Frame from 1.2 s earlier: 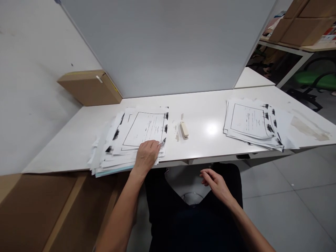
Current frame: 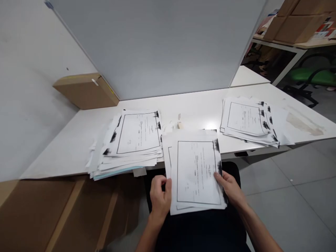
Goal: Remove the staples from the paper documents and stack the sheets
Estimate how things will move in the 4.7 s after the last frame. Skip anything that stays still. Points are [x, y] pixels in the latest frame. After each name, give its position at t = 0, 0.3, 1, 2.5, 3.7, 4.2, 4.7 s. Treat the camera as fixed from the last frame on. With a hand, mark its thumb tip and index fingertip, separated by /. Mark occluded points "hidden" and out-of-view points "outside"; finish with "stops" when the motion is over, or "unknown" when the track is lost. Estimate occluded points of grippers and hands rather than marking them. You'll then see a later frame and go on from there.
black-bordered certificate sheets: [195, 172] [197, 178] [199, 117] [209, 137] [218, 168] [231, 151] [254, 121]
left hand: [170, 180]/[169, 181] [173, 172]/[175, 169] [175, 134]/[174, 127] [175, 143]/[175, 142] [177, 141]/[183, 133] [178, 144]/[183, 134] [165, 150]/[160, 144]
right hand: [215, 173]/[209, 172] [218, 181]/[212, 175] [220, 132]/[217, 127] unknown

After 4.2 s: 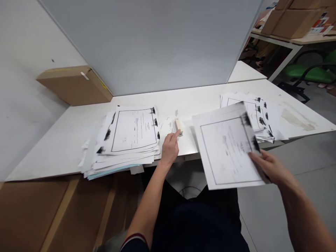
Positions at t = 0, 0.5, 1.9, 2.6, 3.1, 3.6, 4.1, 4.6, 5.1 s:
black-bordered certificate sheets: [228, 147] [250, 117] [243, 119] stops
black-bordered certificate sheets: [134, 130] [135, 129] [199, 168] [201, 176] [194, 168] [182, 170] [204, 165] [208, 169] [203, 108]
left hand: [176, 140]/[181, 131] [161, 147]/[157, 141] [168, 166]/[174, 168] [173, 160]/[177, 167] [148, 165]/[148, 162] unknown
right hand: [248, 153]/[248, 155] [268, 116]/[274, 118] [215, 168]/[211, 168] [219, 168]/[212, 165] [234, 163]/[231, 161] [226, 162]/[221, 160] [222, 168]/[215, 162] [226, 172]/[220, 165] [229, 124]/[224, 117]

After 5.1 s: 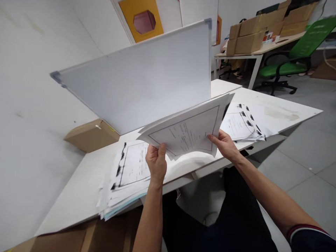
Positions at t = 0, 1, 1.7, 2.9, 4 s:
black-bordered certificate sheets: [186, 130] [192, 143] [191, 152] [215, 180] [214, 177]
right hand: [210, 136]/[206, 131] [217, 128]/[212, 131] [212, 139]/[213, 143] [230, 177]/[228, 182] [226, 173]/[223, 176]

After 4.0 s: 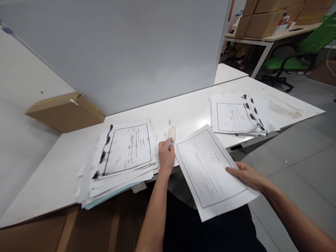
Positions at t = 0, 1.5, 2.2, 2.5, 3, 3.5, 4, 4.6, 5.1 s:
black-bordered certificate sheets: [213, 172] [234, 115] stops
ink-smudged certificate sheets with round seal: [126, 148] [126, 148] [126, 148] [126, 148] [128, 148] [157, 157] [198, 171] [203, 180] [197, 175]
left hand: [171, 146]/[172, 138] [175, 147]/[177, 139] [175, 148]/[177, 139] [150, 163]/[149, 158] [150, 163]/[150, 161] [182, 184]/[186, 183] [169, 182]/[170, 189] [179, 172]/[177, 179] [160, 178]/[161, 176]
right hand: [227, 168]/[222, 171] [246, 116]/[253, 115] [235, 123]/[239, 120] [252, 124]/[249, 117] [232, 154]/[228, 150] [200, 163]/[189, 163] [214, 169]/[213, 170] [220, 170]/[214, 165] [231, 160]/[226, 159]

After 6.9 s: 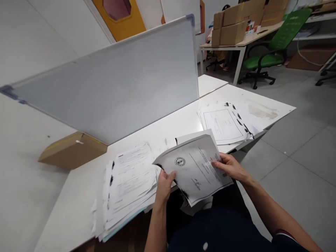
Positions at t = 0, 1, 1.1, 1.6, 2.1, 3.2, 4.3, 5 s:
ink-smudged certificate sheets with round seal: [195, 166] [174, 152] [174, 152] [170, 150] [186, 161] [202, 164] [205, 154] [220, 128]
left hand: [174, 170]/[171, 162] [146, 160]/[147, 153] [143, 160]/[144, 151] [139, 158]/[144, 153] [146, 155]/[151, 149] [167, 153]/[170, 144] [167, 155]/[169, 145] [152, 187]/[148, 180]
right hand: [213, 163]/[209, 159] [193, 150]/[189, 144] [192, 150]/[188, 144] [190, 148]/[186, 143] [203, 153]/[203, 153] [209, 155]/[208, 155] [213, 145]/[213, 144] [227, 128]/[234, 120]

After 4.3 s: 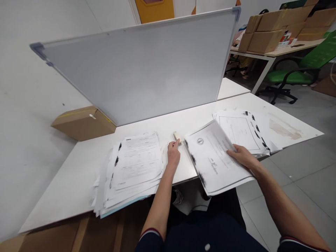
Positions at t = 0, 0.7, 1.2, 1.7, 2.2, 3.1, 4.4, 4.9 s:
ink-smudged certificate sheets with round seal: [216, 157] [237, 135] stops
printed white form sheets: [138, 160] [138, 160] [138, 160] [167, 162] [193, 165] [200, 165] [195, 143] [193, 148]
left hand: [175, 149]/[179, 140] [157, 177]/[154, 170] [149, 171]/[151, 171] [182, 188]/[184, 185] [157, 175]/[158, 169] [188, 170]/[183, 160] [178, 149]/[176, 142] [173, 147]/[173, 141]
right hand: [227, 151]/[226, 150] [245, 137]/[254, 130] [200, 165]/[198, 160] [182, 166]/[179, 167] [207, 171]/[202, 168] [211, 173]/[207, 169] [203, 152]/[200, 148] [203, 149]/[201, 146]

